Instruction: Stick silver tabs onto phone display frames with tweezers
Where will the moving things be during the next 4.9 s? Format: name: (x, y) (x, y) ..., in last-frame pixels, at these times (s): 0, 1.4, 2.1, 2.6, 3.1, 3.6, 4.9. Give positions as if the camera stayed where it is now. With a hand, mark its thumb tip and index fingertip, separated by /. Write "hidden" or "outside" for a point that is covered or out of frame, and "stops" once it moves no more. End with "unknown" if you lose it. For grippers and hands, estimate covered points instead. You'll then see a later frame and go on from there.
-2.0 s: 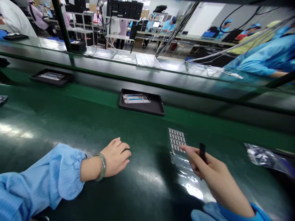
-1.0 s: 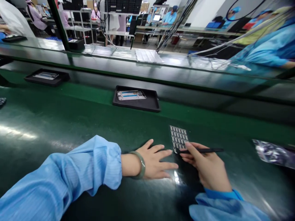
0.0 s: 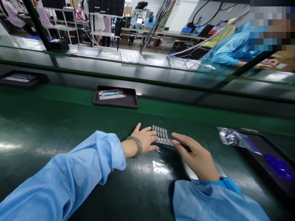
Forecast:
black tweezers: (185, 147) (187, 158) (184, 159) (182, 158) (186, 160) (190, 160) (164, 150)
clear sheet of silver tabs: (161, 135) (159, 153) (155, 156) (155, 158) (156, 159) (155, 142) (141, 135)
left hand: (159, 148)/(159, 140) (158, 151)/(157, 148) (157, 149)/(156, 153) (159, 148)/(156, 151) (160, 152)/(157, 150) (151, 138)/(149, 135) (140, 138)/(142, 136)
right hand: (174, 141)/(171, 135) (167, 148)/(166, 153) (165, 150)/(164, 155) (163, 151)/(161, 153) (165, 154)/(162, 153) (169, 147)/(171, 137) (150, 143)/(151, 136)

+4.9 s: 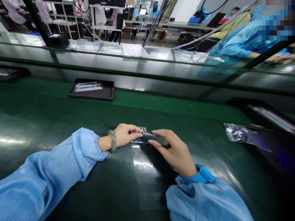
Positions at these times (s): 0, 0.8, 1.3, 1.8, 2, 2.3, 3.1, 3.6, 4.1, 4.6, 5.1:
black tweezers: (166, 146) (155, 134) (151, 129) (148, 124) (148, 124) (155, 124) (154, 131) (154, 127) (157, 125) (150, 159) (148, 155)
clear sheet of silver tabs: (143, 131) (137, 126) (136, 122) (135, 121) (135, 121) (136, 122) stops
left hand: (141, 134)/(144, 132) (139, 133)/(141, 130) (136, 134)/(139, 126) (136, 135)/(139, 125) (136, 135)/(139, 125) (136, 134)/(139, 125) (136, 133)/(139, 128) (136, 133)/(139, 127) (135, 132)/(139, 126) (137, 134)/(139, 129) (137, 131)/(139, 130)
right hand: (152, 139)/(153, 132) (144, 131)/(143, 131) (140, 128)/(141, 130) (139, 126)/(143, 125) (139, 125)/(144, 125) (146, 123)/(147, 124) (145, 130)/(144, 130) (144, 127)/(145, 130) (146, 123)/(147, 126) (144, 151)/(138, 144) (142, 149)/(137, 143)

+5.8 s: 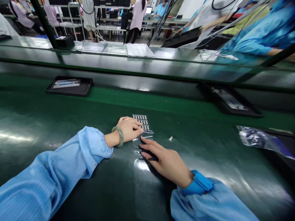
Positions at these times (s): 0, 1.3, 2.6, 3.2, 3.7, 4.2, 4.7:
black tweezers: (153, 158) (153, 160) (203, 143) (192, 136) (196, 135) (146, 128) (130, 136)
small silver tab: (171, 139) (171, 139) (171, 139) (171, 139) (164, 131) (116, 124) (98, 135)
left hand: (142, 130)/(143, 132) (141, 129)/(140, 126) (144, 134)/(142, 123) (144, 133)/(142, 124) (145, 131)/(143, 121) (120, 138)/(117, 130) (109, 139)/(107, 132)
right hand: (146, 153)/(140, 147) (146, 155)/(139, 149) (229, 130)/(203, 136) (185, 126)/(187, 131) (190, 125)/(190, 132) (135, 124)/(138, 121) (120, 131)/(123, 128)

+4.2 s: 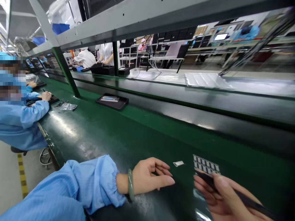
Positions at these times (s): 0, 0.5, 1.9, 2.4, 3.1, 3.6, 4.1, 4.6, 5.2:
black tweezers: (226, 192) (195, 188) (198, 202) outside (238, 149) (225, 159) (204, 176) (180, 164) (182, 175)
small silver tab: (178, 163) (153, 165) (155, 186) hidden hidden hidden hidden (150, 153) (150, 163)
black tray: outside outside outside outside (255, 139) (147, 164) (150, 187) (148, 187) (151, 201)
phone display frame with blue strips: outside outside outside outside (255, 137) (146, 161) (150, 191) (151, 191) (150, 205)
left hand: (177, 183)/(168, 169) (164, 175)/(156, 165) (150, 185)/(149, 179) (149, 166)/(146, 169) (149, 156)/(147, 161) (132, 138)/(128, 130) (142, 170)/(140, 145) (144, 173)/(141, 147) (140, 178)/(142, 173)
right hand: (204, 175)/(207, 173) (180, 174)/(181, 172) (172, 186)/(174, 188) outside (245, 151)/(243, 152) (148, 197)/(140, 193) (195, 154)/(180, 157) (167, 157)/(170, 158) (163, 165)/(172, 169)

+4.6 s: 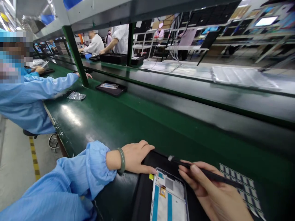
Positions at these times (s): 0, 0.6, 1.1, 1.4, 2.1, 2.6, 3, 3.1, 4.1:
black tweezers: (207, 174) (210, 188) (206, 194) (203, 193) (201, 192) (200, 191) (199, 191) (200, 191) (199, 182)
small silver tab: (171, 158) (168, 170) (166, 176) (164, 175) stops
black tray: (165, 193) (168, 212) stops
phone display frame with blue strips: (169, 199) (167, 217) stops
left hand: (157, 175)/(155, 147) (154, 181)/(156, 175) (152, 186)/(156, 183) (153, 188)/(156, 183) (159, 194)/(157, 182) (157, 189)/(159, 182) (157, 188)/(163, 182) stops
right hand: (192, 165)/(193, 165) (186, 172)/(195, 177) (181, 177)/(189, 184) (178, 177)/(187, 184) (177, 177)/(186, 183) (177, 177)/(185, 183) (177, 177)/(184, 183) (176, 177)/(183, 183) (177, 172)/(183, 172)

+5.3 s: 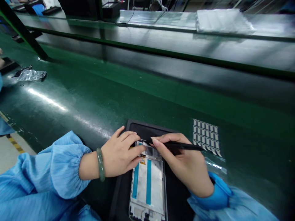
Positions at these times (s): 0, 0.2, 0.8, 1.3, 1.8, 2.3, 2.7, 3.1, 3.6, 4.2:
black tweezers: (175, 145) (174, 148) (177, 149) (175, 150) (172, 146) (171, 147) (174, 151) (172, 150) (171, 142) (176, 143)
left hand: (139, 156)/(145, 148) (140, 156)/(146, 146) (141, 156)/(146, 145) (141, 156)/(146, 145) (142, 157)/(146, 145) (144, 160)/(146, 145) (144, 166)/(147, 145) stops

